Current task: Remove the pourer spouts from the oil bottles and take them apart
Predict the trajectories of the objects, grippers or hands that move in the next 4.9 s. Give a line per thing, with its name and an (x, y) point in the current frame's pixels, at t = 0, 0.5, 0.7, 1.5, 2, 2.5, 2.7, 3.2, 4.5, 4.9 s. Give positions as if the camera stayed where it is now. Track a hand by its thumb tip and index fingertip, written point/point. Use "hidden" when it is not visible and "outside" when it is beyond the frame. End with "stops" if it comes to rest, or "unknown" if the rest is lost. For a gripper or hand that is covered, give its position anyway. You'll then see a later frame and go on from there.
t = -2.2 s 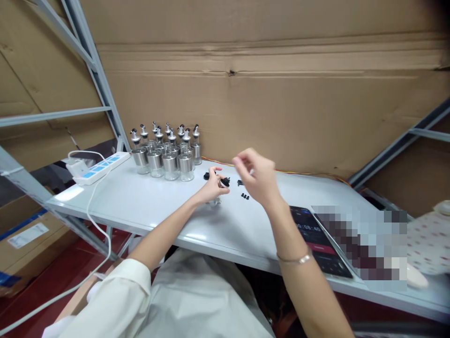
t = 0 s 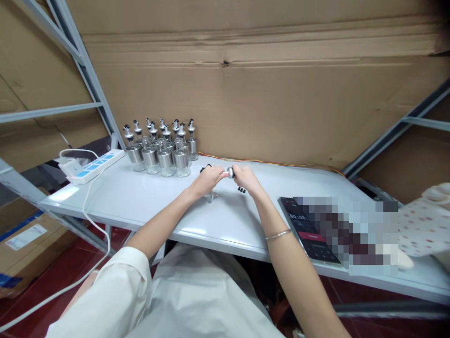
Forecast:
silver pourer spout: (228, 173) (222, 169) (216, 165) (201, 155) (208, 159) (217, 186) (217, 189) (220, 199) stops
round black stopper: (233, 173) (227, 167) (222, 165) (219, 176) (214, 172) stops
glass oil bottle with steel sleeve: (135, 156) (135, 156) (135, 156) (135, 156) (135, 156) (135, 156) (135, 156) (135, 156) (137, 168) (169, 190)
silver pourer spout: (128, 134) (128, 134) (128, 134) (128, 134) (128, 134) (128, 134) (128, 134) (128, 134) (128, 145) (163, 165)
left hand: (228, 176)/(222, 180) (222, 158)/(211, 174) (214, 150)/(204, 167) (199, 157)/(198, 156) (202, 160)/(204, 157) (218, 185)/(215, 183) (221, 182)/(218, 177) (219, 174)/(220, 185) (123, 139)/(129, 143) (160, 159)/(168, 161)
right hand: (234, 168)/(238, 177) (227, 160)/(233, 175) (224, 164)/(227, 167) (221, 178)/(217, 175) (218, 164)/(214, 161) (217, 185)/(217, 185) (217, 187)/(215, 181) (220, 193)/(220, 195) (220, 195)/(219, 191) (221, 188)/(221, 187)

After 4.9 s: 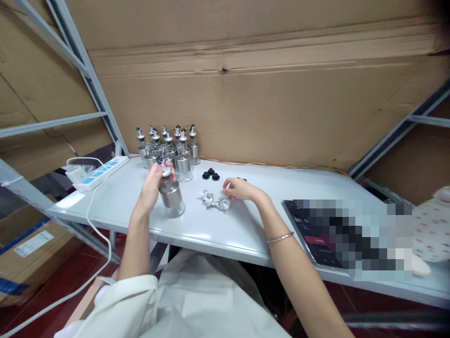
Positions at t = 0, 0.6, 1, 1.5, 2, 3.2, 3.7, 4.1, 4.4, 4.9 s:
glass oil bottle with steel sleeve: (172, 196) (233, 221) (240, 225) (237, 228) (238, 225) (134, 168) (136, 165) (138, 162) stops
silver pourer spout: (165, 172) (239, 192) (249, 189) (250, 191) (264, 177) (268, 168) (236, 165) (233, 177) (228, 175) (221, 183)
round black stopper: hidden hidden hidden hidden (262, 181) (262, 172) (231, 167) (228, 185) (223, 182) (217, 187)
black spout lever cap: hidden (241, 183) (251, 182) (256, 186) hidden hidden (247, 157) (239, 165) (233, 170) (226, 177)
left hand: (163, 165)/(170, 167) (243, 198)/(245, 188) (249, 199)/(259, 195) (248, 198)/(251, 198) (253, 202)/(259, 191) (135, 157)/(124, 148) (138, 142)/(144, 137) (234, 193)/(232, 178) (225, 187)/(223, 172) (230, 191)/(224, 187)
right hand: (224, 192)/(224, 192) (251, 162)/(233, 171) (234, 188)/(237, 192) (243, 183)/(244, 191) (281, 163)/(258, 177) (285, 148)/(261, 166) (230, 152)/(238, 164) (225, 174)/(229, 174) (221, 173)/(224, 170) (217, 175)/(221, 178)

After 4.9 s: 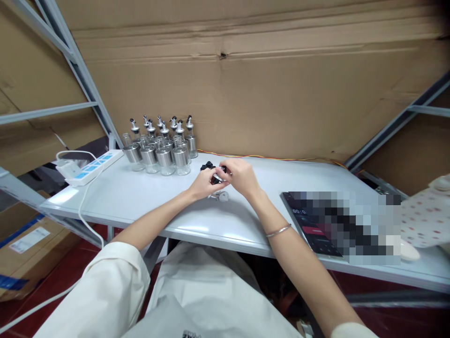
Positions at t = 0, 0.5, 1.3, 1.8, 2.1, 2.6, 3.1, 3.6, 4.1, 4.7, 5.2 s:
silver pourer spout: (220, 176) (219, 175) (213, 170) (214, 170) (214, 170) (218, 172) (222, 172) (222, 168) (214, 162) stops
black spout lever cap: (224, 169) (232, 166) (241, 175) (239, 174) (238, 173) hidden hidden hidden (239, 174) stops
small black nozzle tip: hidden (224, 168) (216, 161) (216, 163) (217, 160) (224, 166) (227, 166) (230, 165) (234, 164) (250, 184) (249, 188)
left hand: (228, 183)/(222, 180) (227, 183)/(221, 178) (220, 176)/(214, 171) (221, 177)/(216, 171) (219, 175)/(213, 167) (222, 180)/(219, 171) (222, 178)/(222, 172) (221, 174)/(222, 167) (213, 165)/(214, 162) stops
right hand: (216, 168)/(219, 171) (231, 157)/(234, 163) (247, 178)/(241, 177) (243, 179)/(238, 178) (243, 175)/(237, 176) (227, 167)/(221, 167) (227, 167)/(233, 174) (225, 163)/(236, 172) (232, 164)/(235, 166) (252, 185)/(250, 185) (253, 192)/(247, 188)

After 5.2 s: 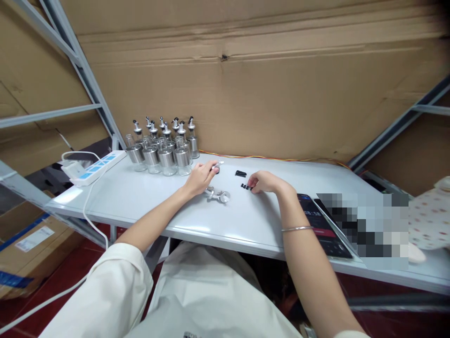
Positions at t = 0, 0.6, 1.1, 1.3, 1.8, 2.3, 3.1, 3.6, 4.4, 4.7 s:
silver pourer spout: (217, 165) (221, 172) (224, 172) (220, 167) (220, 163) (235, 155) (220, 187) stops
round black stopper: hidden (217, 173) (219, 172) (217, 167) (215, 164) (208, 170) stops
left hand: (216, 168)/(218, 165) (225, 180)/(220, 168) (219, 174)/(218, 175) (215, 162)/(213, 172) (215, 153)/(210, 168) (207, 172)/(209, 169) (205, 171)/(211, 172) (204, 169)/(207, 163) (194, 180)/(198, 170) (170, 148)/(171, 136)
right hand: (255, 192)/(248, 189) (224, 173)/(224, 172) (223, 172)/(227, 180) (221, 167)/(222, 173) (221, 162)/(221, 167) (241, 151)/(243, 162) (225, 186)/(222, 190) (225, 186)/(220, 188) (226, 184)/(222, 186) (228, 180)/(224, 182)

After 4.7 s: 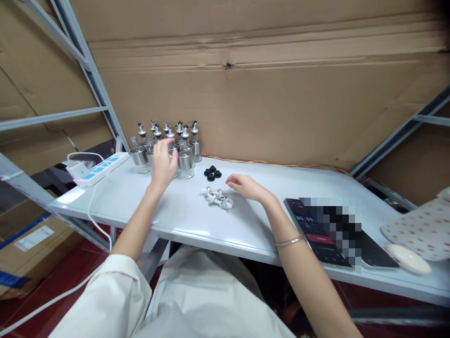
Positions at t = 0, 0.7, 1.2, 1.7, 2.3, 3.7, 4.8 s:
steel-sleeved oil bottle with spout: (186, 150) (185, 151) (193, 127) (200, 162) (183, 161) (183, 156) (183, 156)
steel-sleeved oil bottle with spout: hidden hidden hidden hidden (160, 153) (162, 125) (154, 157)
left hand: (174, 151)/(176, 140) (192, 136)/(186, 129) (181, 86)/(175, 86) (208, 126)/(200, 123) (187, 143)/(178, 139) (135, 72)/(138, 77) (149, 123)/(148, 121)
right hand: (230, 184)/(226, 187) (230, 182)/(226, 183) (230, 174)/(227, 172) (234, 161)/(232, 159) (237, 159)/(234, 160) (236, 159)/(232, 166) (237, 161)/(231, 167)

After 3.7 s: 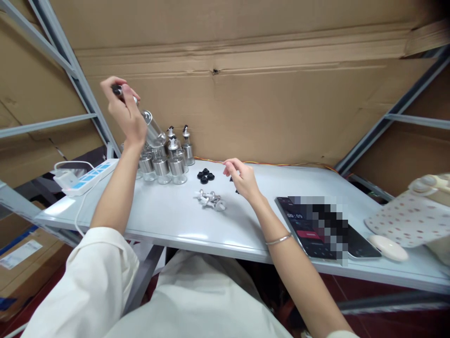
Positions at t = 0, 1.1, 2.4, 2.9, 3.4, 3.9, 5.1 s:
steel-sleeved oil bottle with spout: (151, 131) (146, 163) stops
left hand: (121, 81)/(125, 85) (139, 129)/(138, 127) (117, 125)/(116, 121) (132, 138)/(134, 135) (131, 139)/(127, 128) (123, 128)/(119, 120) (111, 140)/(118, 139)

